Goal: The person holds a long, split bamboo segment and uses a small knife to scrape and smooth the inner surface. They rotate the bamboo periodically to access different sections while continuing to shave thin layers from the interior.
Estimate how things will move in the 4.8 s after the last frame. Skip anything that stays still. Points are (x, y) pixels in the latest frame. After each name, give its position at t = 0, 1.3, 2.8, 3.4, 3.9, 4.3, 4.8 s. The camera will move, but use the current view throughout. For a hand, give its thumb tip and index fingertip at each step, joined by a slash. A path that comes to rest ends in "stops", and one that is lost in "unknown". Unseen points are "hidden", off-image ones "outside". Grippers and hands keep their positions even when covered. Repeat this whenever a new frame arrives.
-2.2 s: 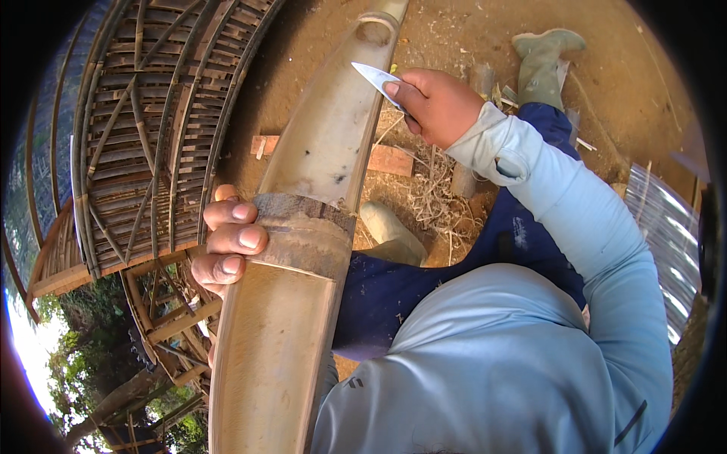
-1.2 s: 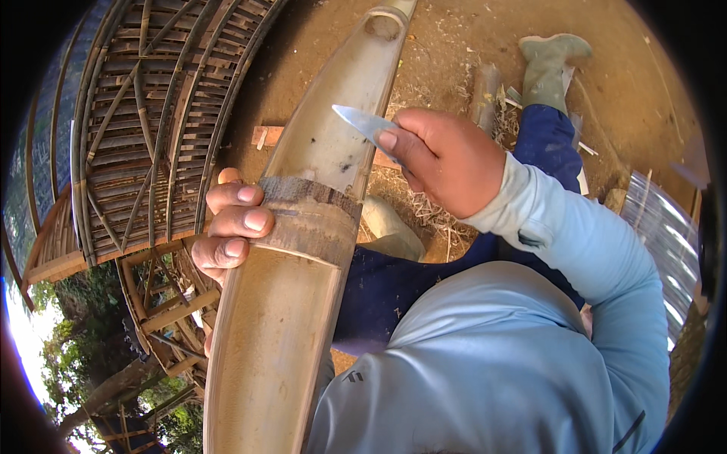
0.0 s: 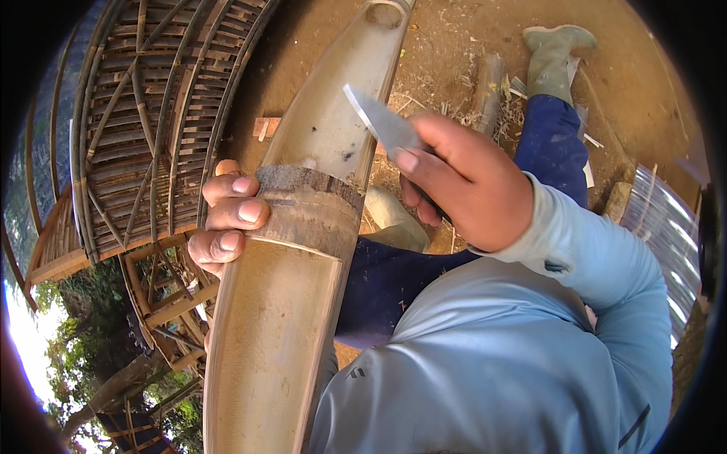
long split bamboo segment: (314, 168) (313, 171) (329, 169) (336, 166) (338, 168) (340, 163) (346, 161)
small knife with black handle: (400, 138) (418, 140) (400, 156) (388, 168) (411, 100) (401, 181) (408, 165)
left hand: (249, 304)/(237, 247) (334, 279)/(240, 245) (207, 359)/(279, 278) (205, 354)/(278, 274) (214, 374)/(289, 277) (213, 386)/(313, 283) (209, 387)/(320, 280)
right hand: (401, 160)/(404, 177) (430, 148)/(429, 154) (409, 152)/(426, 157) (404, 165)/(426, 172) (413, 116)/(424, 126) (415, 178)/(432, 181) (417, 170)/(433, 176)

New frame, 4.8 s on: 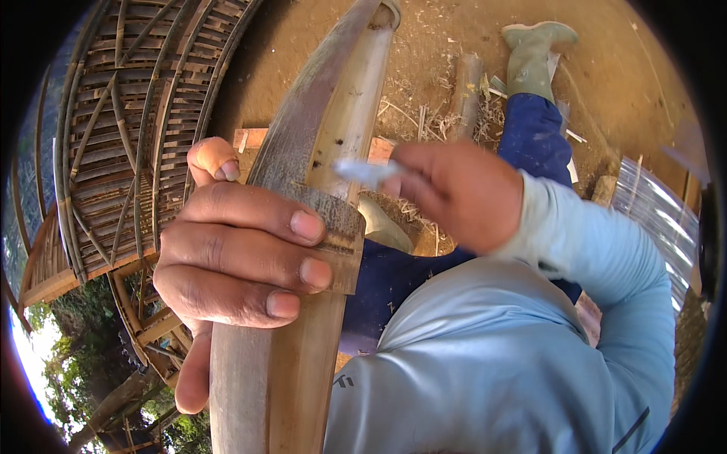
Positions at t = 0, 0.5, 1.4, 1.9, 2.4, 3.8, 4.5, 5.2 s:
long split bamboo segment: (307, 182) (310, 179) (323, 165) (320, 159) (324, 157) (266, 211) (278, 200) (295, 185)
small knife with black handle: (381, 174) (381, 181) (397, 110) (384, 177) (385, 207) (374, 205) (386, 198) (374, 180)
left hand: (192, 409)/(284, 307) (209, 420)/(295, 313) (215, 441)/(318, 316) (212, 436)/(319, 314) (198, 429)/(305, 311) (175, 353)/(214, 277) (179, 345)/(226, 263) (212, 262)/(233, 199)
right hand: (389, 179)/(407, 183) (389, 196)/(407, 194) (398, 128)/(410, 132) (391, 198)/(405, 194) (386, 217)/(405, 212) (353, 264)/(327, 205) (348, 256)/(332, 196) (341, 251)/(340, 196)

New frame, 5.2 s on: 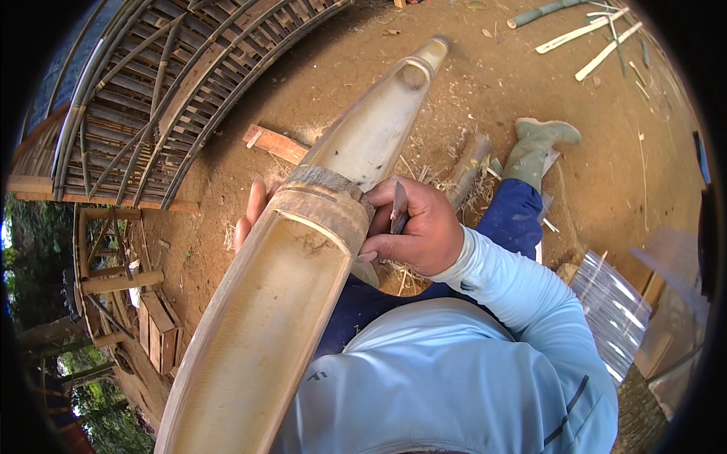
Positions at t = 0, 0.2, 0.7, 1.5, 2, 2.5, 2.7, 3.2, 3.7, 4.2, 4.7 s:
long split bamboo segment: (329, 193) (323, 194) (268, 193) (214, 321) (226, 317) (225, 309) (238, 302) (245, 295) (300, 266) (324, 238) (320, 273)
small knife with black handle: (399, 211) (394, 219) (380, 217) (429, 191) (422, 150) (413, 146) (419, 147) (421, 143) (427, 148) (441, 128) (476, 143)
left hand: (223, 231)/(259, 185) (318, 333)/(237, 223) (249, 314)/(180, 215) (180, 420)/(144, 362) (187, 417)/(154, 365) (192, 395)/(177, 359) (215, 380)/(189, 356) (225, 375)/(200, 352) (314, 373)/(303, 354) (277, 315)/(259, 271) (255, 343)/(253, 313)
right hand: (357, 257)/(365, 215) (354, 261)/(354, 211) (349, 239)/(353, 200) (412, 146)/(428, 136) (399, 154)/(409, 144) (398, 153)/(401, 152) (407, 155)/(406, 155) (409, 155)/(410, 149) (409, 164)/(431, 135) (413, 146)/(446, 103) (459, 115)/(494, 97)

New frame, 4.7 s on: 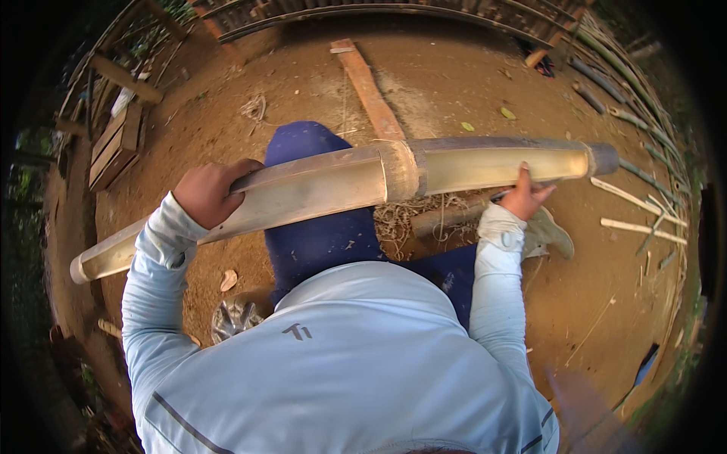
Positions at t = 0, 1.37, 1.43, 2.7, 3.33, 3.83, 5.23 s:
long split bamboo segment: (346, 179) (352, 178) (365, 165) (518, 147) (480, 137) (474, 137) (482, 162)
small knife with black handle: (517, 191) (525, 168) (528, 171) (548, 200) (455, 244) (465, 237) (533, 214)
left hand: (236, 196)/(256, 167) (303, 229)/(307, 147) (298, 231)/(306, 147) (350, 228)/(390, 116) (335, 221)/(376, 115) (335, 220)/(377, 117) (335, 230)/(355, 141)
right hand: (525, 164)/(551, 175) (558, 121)/(563, 114) (550, 116)/(562, 108) (530, 179)/(543, 153) (442, 247)/(449, 224) (481, 235)/(473, 213) (508, 226)/(535, 216)

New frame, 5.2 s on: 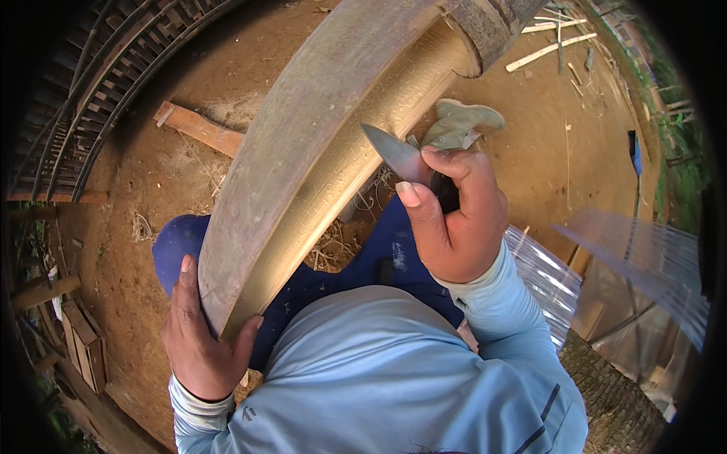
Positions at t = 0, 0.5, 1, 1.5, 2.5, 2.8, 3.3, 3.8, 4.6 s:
long split bamboo segment: (324, 142) (327, 136) (326, 134) (328, 133) (326, 137) (324, 134) (329, 132) (333, 129) (327, 132)
small knife with black handle: (411, 166) (372, 196) (366, 200) (375, 196) (402, 159) (402, 148) (407, 150) (416, 146) (405, 148)
right hand: (389, 205)/(415, 166) (375, 217)/(398, 178) (374, 215)/(397, 172) (385, 202)/(410, 164) (405, 169)/(435, 141) (401, 167)/(429, 134) (417, 159)/(441, 138) (415, 161)/(441, 137) (400, 166)/(428, 133)

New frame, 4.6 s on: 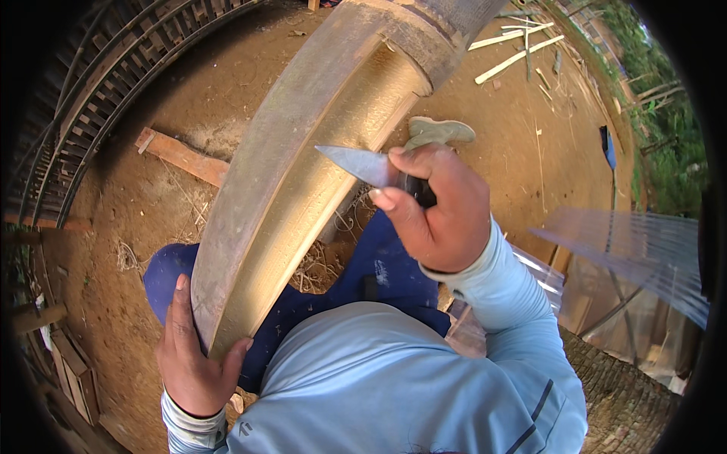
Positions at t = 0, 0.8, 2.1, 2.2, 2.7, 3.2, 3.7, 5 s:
long split bamboo segment: (307, 159) (292, 154) (291, 147) stops
small knife with black handle: (382, 170) (368, 169) (374, 154) (371, 162) (388, 130) (353, 173) (385, 132) (375, 150)
left hand: (232, 349)/(174, 276) (236, 345)/(172, 273) (234, 344)/(170, 261) stops
right hand: (379, 187)/(401, 155) (367, 194)/(387, 156) (365, 188)/(391, 150) (372, 178)/(399, 143) (377, 168)/(401, 135) (355, 201)/(372, 157) (380, 166)/(403, 128) (389, 164)/(405, 134)

